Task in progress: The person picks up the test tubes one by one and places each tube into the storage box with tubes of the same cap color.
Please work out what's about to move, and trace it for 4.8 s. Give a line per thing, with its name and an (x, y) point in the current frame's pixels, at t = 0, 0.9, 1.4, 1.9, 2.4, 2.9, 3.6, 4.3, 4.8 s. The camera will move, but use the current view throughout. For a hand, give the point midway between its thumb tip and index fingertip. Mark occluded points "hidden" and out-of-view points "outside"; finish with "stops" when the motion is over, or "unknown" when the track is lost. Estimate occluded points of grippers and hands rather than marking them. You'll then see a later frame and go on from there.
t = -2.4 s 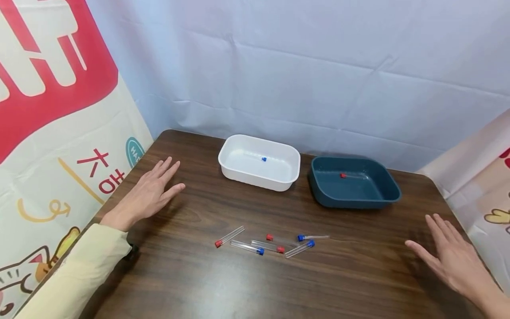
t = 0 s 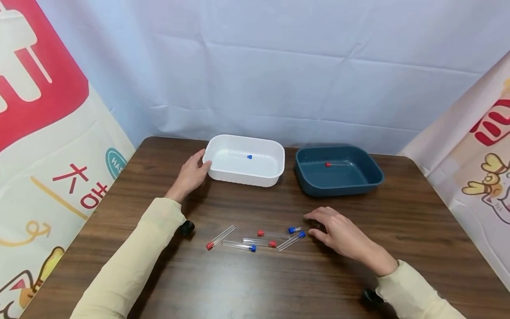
white plastic storage box: (244, 160) (243, 163) (242, 166) (241, 169) (237, 173) (233, 177) (229, 180) stops
blue-capped test tube: (304, 228) (303, 228) (303, 225) (303, 223) (305, 220) (310, 218) stops
left hand: (213, 154) (212, 157) (212, 160) (210, 165) (207, 170) (202, 175) (197, 180) stops
right hand: (312, 223) (312, 225) (311, 225) (314, 224) (317, 223) (321, 223) (320, 222) (320, 219) (317, 213)

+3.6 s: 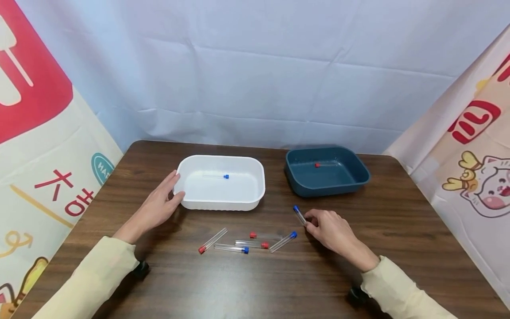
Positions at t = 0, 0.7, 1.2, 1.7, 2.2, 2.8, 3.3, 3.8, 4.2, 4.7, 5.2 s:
blue-capped test tube: (302, 218) (304, 218) (302, 218) (303, 218) (303, 219) (305, 220) (302, 220) (292, 205) (281, 189) (257, 174) (239, 173)
right hand: (311, 221) (310, 218) (307, 213) (307, 216) (307, 217) (308, 219) (305, 221) (295, 207) (285, 190) (262, 175) (244, 174)

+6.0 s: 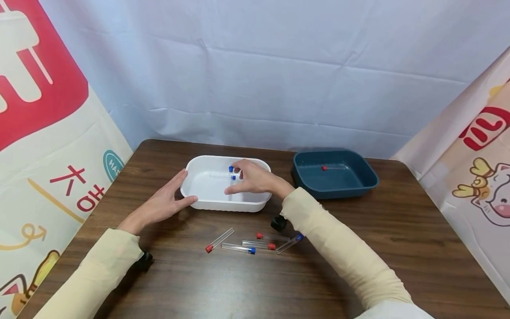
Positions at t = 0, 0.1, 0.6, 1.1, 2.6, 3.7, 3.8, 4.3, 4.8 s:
blue-capped test tube: (230, 178) (229, 179) (224, 181) (222, 190) stops
right hand: (234, 180) (233, 180) (229, 181) (234, 178) (270, 186) (300, 222) (301, 224) (302, 234) (301, 238)

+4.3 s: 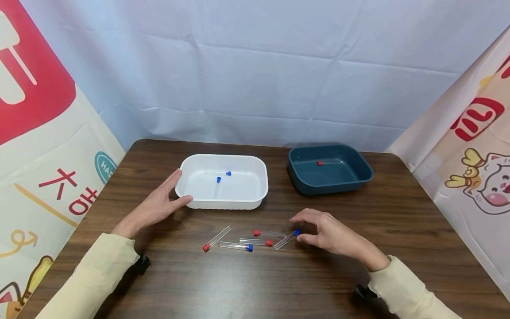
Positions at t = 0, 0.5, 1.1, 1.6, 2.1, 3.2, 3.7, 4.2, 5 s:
blue-capped test tube: (288, 240) (288, 240) (288, 240) (297, 239) (301, 234) (305, 226) (306, 228) (304, 230) (302, 229)
right hand: (299, 230) (298, 234) (299, 236) (308, 237) (315, 235) (316, 233) (313, 233) (310, 231) (309, 228)

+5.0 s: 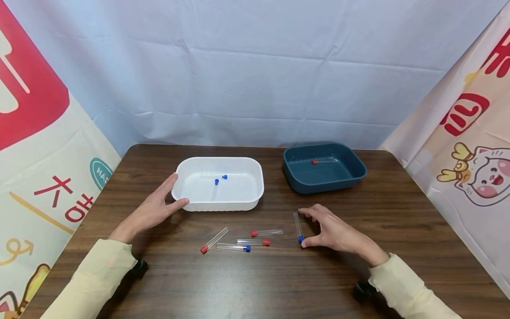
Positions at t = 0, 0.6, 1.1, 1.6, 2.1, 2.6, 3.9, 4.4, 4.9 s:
blue-capped test tube: (298, 228) (299, 227) (298, 227) (298, 227) (298, 227) (298, 227) (262, 191) (246, 177) (234, 173)
right hand: (305, 226) (303, 227) (302, 227) (302, 227) (302, 228) (301, 228) (266, 193) (250, 178) (240, 174)

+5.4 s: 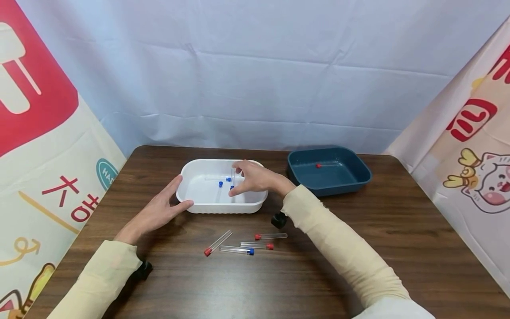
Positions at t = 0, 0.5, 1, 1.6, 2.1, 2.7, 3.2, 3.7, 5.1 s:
blue-capped test tube: (233, 179) (231, 184) (232, 193) stops
right hand: (237, 180) (235, 182) (235, 179) (240, 175) (251, 179) (261, 207) (259, 236) (255, 251) (249, 256)

